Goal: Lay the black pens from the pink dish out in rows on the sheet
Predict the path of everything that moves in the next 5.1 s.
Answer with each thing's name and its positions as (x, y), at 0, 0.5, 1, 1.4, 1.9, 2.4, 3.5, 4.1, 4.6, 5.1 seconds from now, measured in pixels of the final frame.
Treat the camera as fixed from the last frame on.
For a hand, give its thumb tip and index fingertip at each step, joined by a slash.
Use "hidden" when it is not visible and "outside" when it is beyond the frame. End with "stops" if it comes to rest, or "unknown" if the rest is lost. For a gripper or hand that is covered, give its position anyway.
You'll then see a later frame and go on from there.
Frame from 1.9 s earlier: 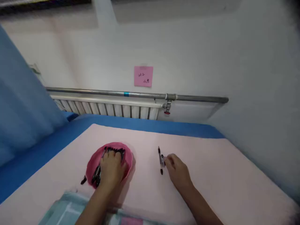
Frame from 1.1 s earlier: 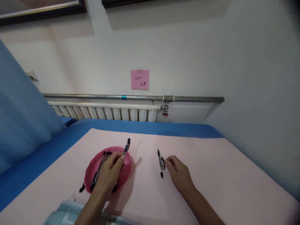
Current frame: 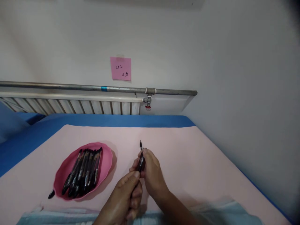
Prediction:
black gel pen: (137, 179) (133, 181) (130, 178) (129, 178) (128, 178) (119, 180) (141, 181) (140, 178) stops
clear and black pen cap: (142, 161) (150, 150) (147, 148) (142, 154) (145, 155) hidden hidden hidden hidden hidden
left hand: (140, 168)/(142, 178) (134, 165)/(140, 166) (134, 167)/(134, 165) (135, 168)/(134, 169) (130, 165)/(130, 165) (130, 165)/(125, 165) (107, 153)/(107, 154) (108, 154)/(109, 154) stops
right hand: (143, 148)/(138, 156) (152, 141)/(147, 146) (144, 146)/(142, 147) (134, 159)/(134, 156) (136, 155)/(134, 152) (131, 170)/(123, 166) (130, 182)/(127, 184) stops

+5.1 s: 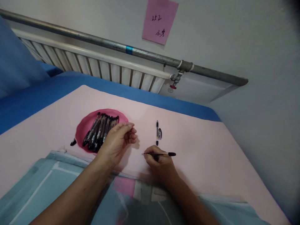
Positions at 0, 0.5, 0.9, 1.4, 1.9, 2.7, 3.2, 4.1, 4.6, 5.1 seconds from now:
black gel pen: (159, 154) (158, 153) (183, 147) (194, 148) (173, 157) (158, 156) (160, 163) (171, 135) stops
clear and black pen cap: hidden hidden hidden hidden hidden hidden (178, 174) (174, 145) (172, 136) (173, 139)
left hand: (134, 125)/(134, 126) (135, 126)/(134, 127) (135, 126)/(134, 127) (150, 136)/(149, 140) (166, 161)/(159, 159) (160, 147)/(158, 152) (161, 149)/(159, 147) (160, 144)/(162, 151) (161, 146)/(162, 154) (157, 147)/(159, 153)
right hand: (147, 154)/(145, 156) (148, 156)/(147, 158) (163, 143)/(165, 145) (178, 146)/(180, 154) (161, 151)/(161, 158) (154, 165)/(153, 164) (163, 165)/(156, 158) (170, 129)/(169, 134) (170, 134)/(168, 132) (171, 139)/(168, 136)

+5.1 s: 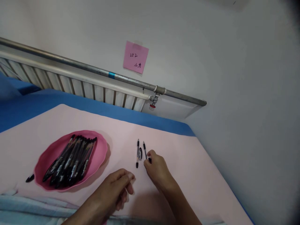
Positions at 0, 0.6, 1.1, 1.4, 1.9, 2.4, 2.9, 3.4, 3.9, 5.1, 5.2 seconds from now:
clear and black pen cap: (150, 160) (148, 159) (150, 157) (150, 154) (149, 155) (147, 153) stops
black gel pen: hidden hidden hidden hidden hidden hidden hidden hidden hidden (69, 139) (83, 137)
clear and black pen cap: hidden hidden hidden hidden hidden hidden hidden hidden hidden (83, 153) (101, 143)
left hand: (131, 172)/(135, 178) (133, 173)/(135, 180) (133, 174)/(134, 181) (134, 175)/(134, 184) (135, 178)/(135, 186) (135, 180)/(137, 185) (136, 181)/(137, 185) (133, 180)/(135, 184) (74, 141)/(74, 141) (63, 129)/(60, 128) (74, 133)/(70, 130)
right hand: (148, 159)/(146, 156) (145, 156)/(143, 154) (146, 155)/(145, 151) (152, 154)/(149, 147) (151, 157)/(148, 156) (150, 156)/(146, 154) (147, 157)/(144, 155) (148, 154)/(145, 156) (150, 153)/(147, 155) stops

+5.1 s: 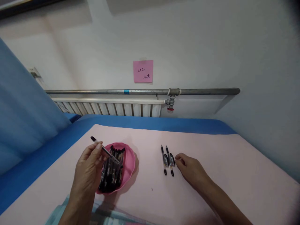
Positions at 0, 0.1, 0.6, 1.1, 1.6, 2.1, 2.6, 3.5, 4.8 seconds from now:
black gel pen: (107, 152) (116, 149) (159, 173) (159, 185) (155, 187) (146, 177) (148, 177) (179, 164) (176, 164)
clear and black pen cap: (118, 162) (130, 153) (168, 160) (164, 169) (173, 160) (167, 162) (154, 180) (185, 164) (183, 158)
left hand: (103, 144)/(100, 144) (109, 146)/(107, 145) (154, 177)/(153, 171) (160, 176)/(165, 189) (161, 177)/(163, 179) (151, 170)/(148, 168) (149, 169)/(145, 167) (151, 170)/(150, 166) (150, 170)/(150, 167)
right hand: (177, 159)/(176, 162) (177, 158)/(175, 162) (173, 151)/(167, 154) (165, 158)/(161, 166) (173, 152)/(170, 159) (162, 166)/(163, 171) (152, 187)/(153, 189) (183, 167)/(186, 172) (181, 160)/(181, 163)

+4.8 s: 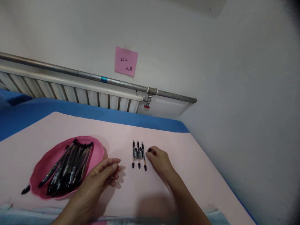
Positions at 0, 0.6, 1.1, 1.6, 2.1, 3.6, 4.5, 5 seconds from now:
black gel pen: hidden hidden hidden hidden hidden hidden (85, 167) (113, 166)
left hand: (118, 163)/(119, 161) (119, 164)/(119, 162) (119, 165)/(120, 163) (120, 166)/(120, 164) (121, 169)/(122, 167) (67, 149)/(71, 147) (82, 168)/(79, 171) (114, 166)/(112, 174)
right hand: (148, 152)/(148, 155) (148, 151)/(147, 147) (149, 153)/(146, 150) (150, 158)/(145, 153) (152, 157)/(146, 152) (153, 152)/(150, 153) (154, 153)/(150, 154) (134, 157)/(130, 160)

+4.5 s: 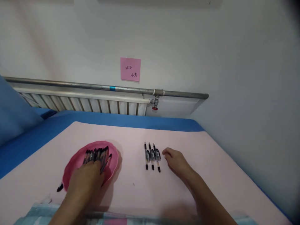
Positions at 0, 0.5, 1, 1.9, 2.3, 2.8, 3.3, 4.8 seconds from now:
black gel pen: (103, 169) (127, 167) (142, 171) (144, 170) (137, 177) (119, 161) (113, 158) (117, 164)
clear and black pen cap: hidden (122, 187) (132, 194) (132, 191) (135, 200) (128, 171) (136, 163) (131, 173)
left hand: (100, 169)/(98, 173) (128, 166)/(127, 174) (141, 177)/(143, 189) (138, 175)/(142, 177) (143, 182)/(144, 189) (125, 159)/(131, 159) (117, 153)/(126, 151) (105, 148)/(117, 146)
right hand: (166, 155)/(162, 156) (145, 158)/(142, 161) (144, 154)/(143, 162) (142, 158)/(143, 167) (132, 172)/(140, 178) (133, 173)/(131, 171) (135, 170)/(134, 171) (130, 177)/(128, 178)

